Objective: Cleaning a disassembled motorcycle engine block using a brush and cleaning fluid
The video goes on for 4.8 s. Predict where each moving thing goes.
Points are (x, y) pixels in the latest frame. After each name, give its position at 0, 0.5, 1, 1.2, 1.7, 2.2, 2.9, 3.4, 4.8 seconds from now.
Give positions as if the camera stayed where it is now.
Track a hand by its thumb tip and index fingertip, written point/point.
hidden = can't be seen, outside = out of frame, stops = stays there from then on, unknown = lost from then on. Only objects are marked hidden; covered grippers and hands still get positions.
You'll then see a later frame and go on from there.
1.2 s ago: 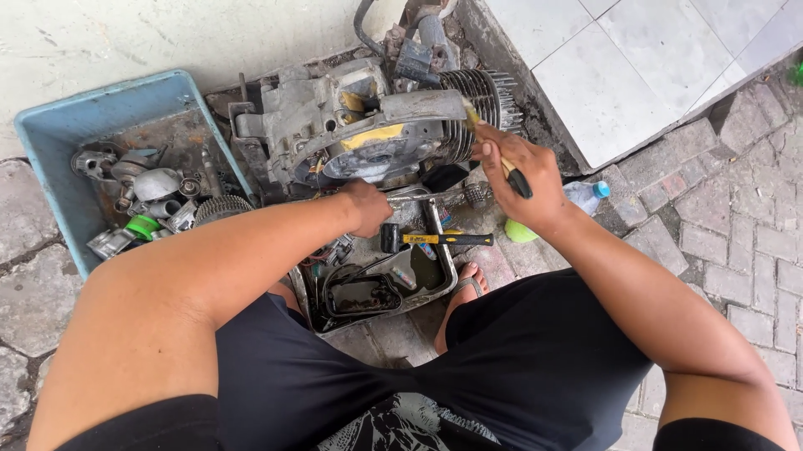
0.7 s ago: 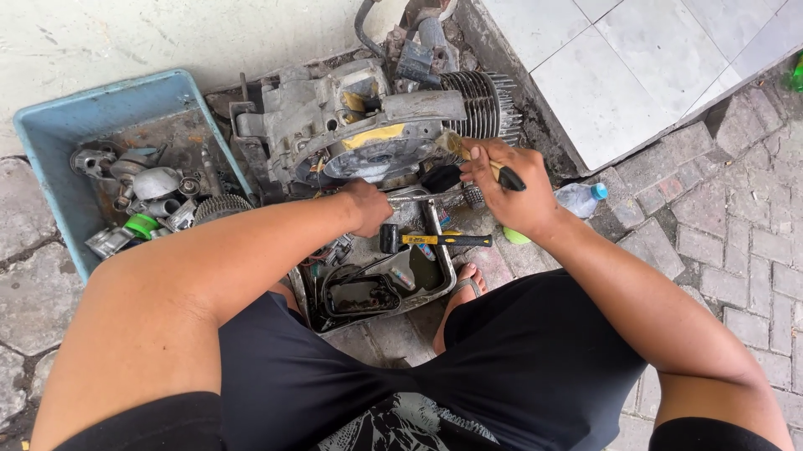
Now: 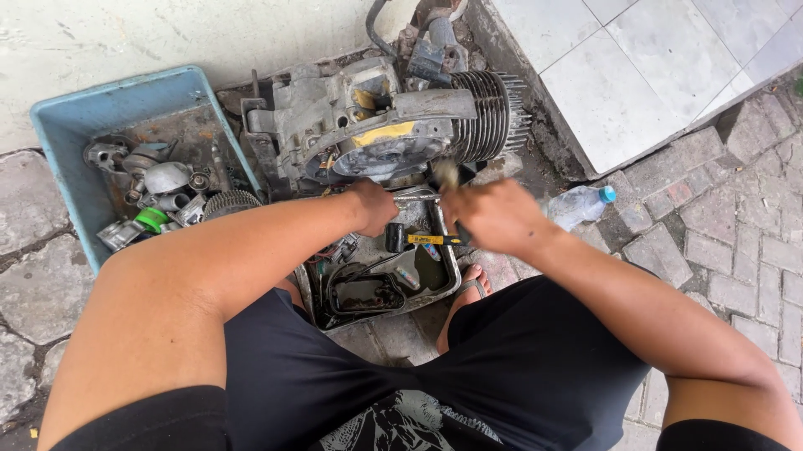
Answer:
paintbrush with black-tipped wooden handle: (453, 200) (380, 211) (364, 218) (349, 220) (380, 205) (375, 203) (423, 178) (432, 185) (447, 178)
left hand: (378, 225)/(377, 220) (354, 246)/(348, 241) (307, 249)/(292, 242) (306, 244)/(283, 231) (313, 248)/(301, 236) (329, 219)/(327, 215) (313, 231)/(311, 227) (321, 237)/(318, 231) (327, 242)/(319, 236)
right hand: (447, 209)/(450, 202) (379, 221)/(384, 211) (357, 221)/(365, 214) (340, 223)/(339, 209) (386, 214)/(379, 206) (375, 214)/(372, 201) (416, 185)/(418, 179) (425, 191)/(431, 181) (446, 183)/(442, 170)

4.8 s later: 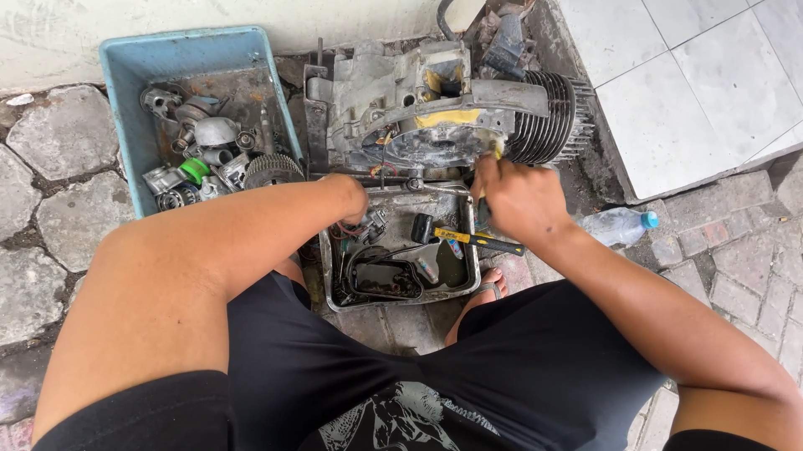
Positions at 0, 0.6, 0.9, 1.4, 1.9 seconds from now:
paintbrush with black-tipped wooden handle: (489, 179) (477, 181) (434, 183) (422, 175) (425, 183)
left hand: (349, 225)/(342, 217) (351, 227)/(343, 219) (347, 229)/(338, 220) (341, 226)/(331, 217) (375, 228)/(358, 217)
right hand: (487, 184)/(485, 170) (478, 185)/(476, 175) (433, 188)/(433, 183) (406, 170)/(416, 173) (428, 195)/(432, 195)

